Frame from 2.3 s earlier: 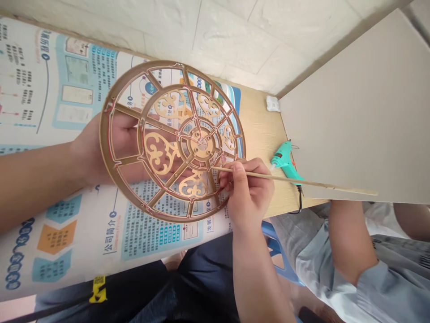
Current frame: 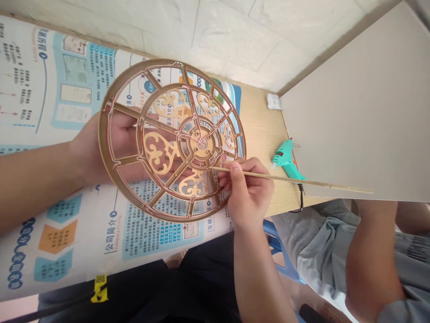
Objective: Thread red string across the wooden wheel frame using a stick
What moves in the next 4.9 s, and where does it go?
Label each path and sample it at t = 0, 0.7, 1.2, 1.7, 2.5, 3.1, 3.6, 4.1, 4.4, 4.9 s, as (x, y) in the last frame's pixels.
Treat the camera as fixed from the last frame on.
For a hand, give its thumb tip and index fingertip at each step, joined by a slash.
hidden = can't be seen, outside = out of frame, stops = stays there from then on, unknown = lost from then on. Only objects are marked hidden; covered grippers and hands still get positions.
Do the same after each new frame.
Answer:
thin wooden stick: (291, 180) (287, 174) (286, 175) (285, 172) (288, 173) (285, 170) stops
left hand: (167, 112)/(196, 120) (159, 115)/(185, 133) (161, 114)/(190, 128) (162, 113)/(192, 128) (162, 116)/(189, 130) (162, 116)/(184, 122) (164, 114)/(191, 132) (162, 114)/(189, 134) (158, 111)/(188, 133) (157, 114)/(186, 131)

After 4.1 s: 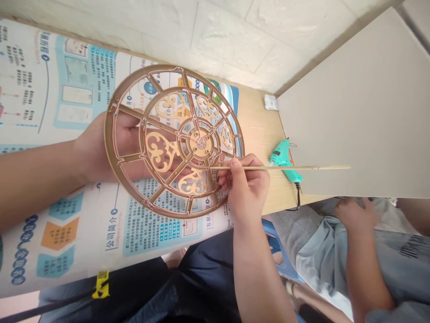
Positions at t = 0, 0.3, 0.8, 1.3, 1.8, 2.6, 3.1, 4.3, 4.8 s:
thin wooden stick: (279, 168) (280, 168) (279, 168) (279, 169) (280, 169) (283, 168) (287, 170) (277, 161) (290, 165)
left hand: (161, 114)/(188, 133) (157, 112)/(187, 132) (157, 114)/(185, 131) (153, 115)/(182, 130) (153, 115)/(182, 130) (158, 112)/(188, 126) (157, 111)/(184, 133) (126, 39)/(157, 96) (158, 91)/(147, 90)
right hand: (229, 155)/(233, 174) (227, 157)/(230, 175) (229, 155)/(232, 172) (227, 157)/(228, 173) (228, 158)/(230, 176) (232, 156)/(234, 175) (224, 159)/(225, 177) (262, 141)/(247, 161) (282, 141)/(259, 151)

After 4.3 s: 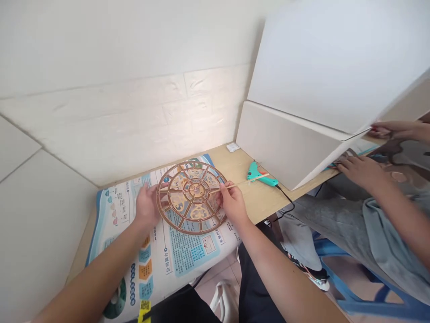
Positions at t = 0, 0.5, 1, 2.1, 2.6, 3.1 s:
round wooden wheel frame with red string: (194, 193) (189, 196) (184, 216) stops
thin wooden stick: (239, 183) (248, 181) (236, 182) (228, 200) stops
teal hot glue gun: (259, 175) (259, 175) (259, 175) (257, 175) (244, 209) (224, 231)
left hand: (156, 175)/(170, 184) (169, 184)/(166, 184) (168, 213)/(162, 204) (183, 237)/(178, 223) (179, 235)/(178, 221) (180, 235)/(179, 218)
right hand: (218, 180)/(221, 191) (229, 174)/(224, 184) (212, 184)/(213, 189) (256, 184)/(258, 178) (228, 219)/(235, 217) (213, 232)/(204, 230)

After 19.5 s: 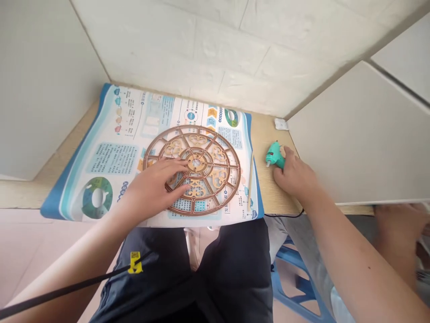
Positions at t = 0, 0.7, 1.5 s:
thin wooden stick: (251, 174) (287, 175) (223, 195)
left hand: (192, 184)/(188, 171) (187, 179)/(186, 174) (186, 174)/(188, 172)
right hand: (277, 164)/(287, 147) (255, 161)/(253, 163) (196, 177)/(199, 172)

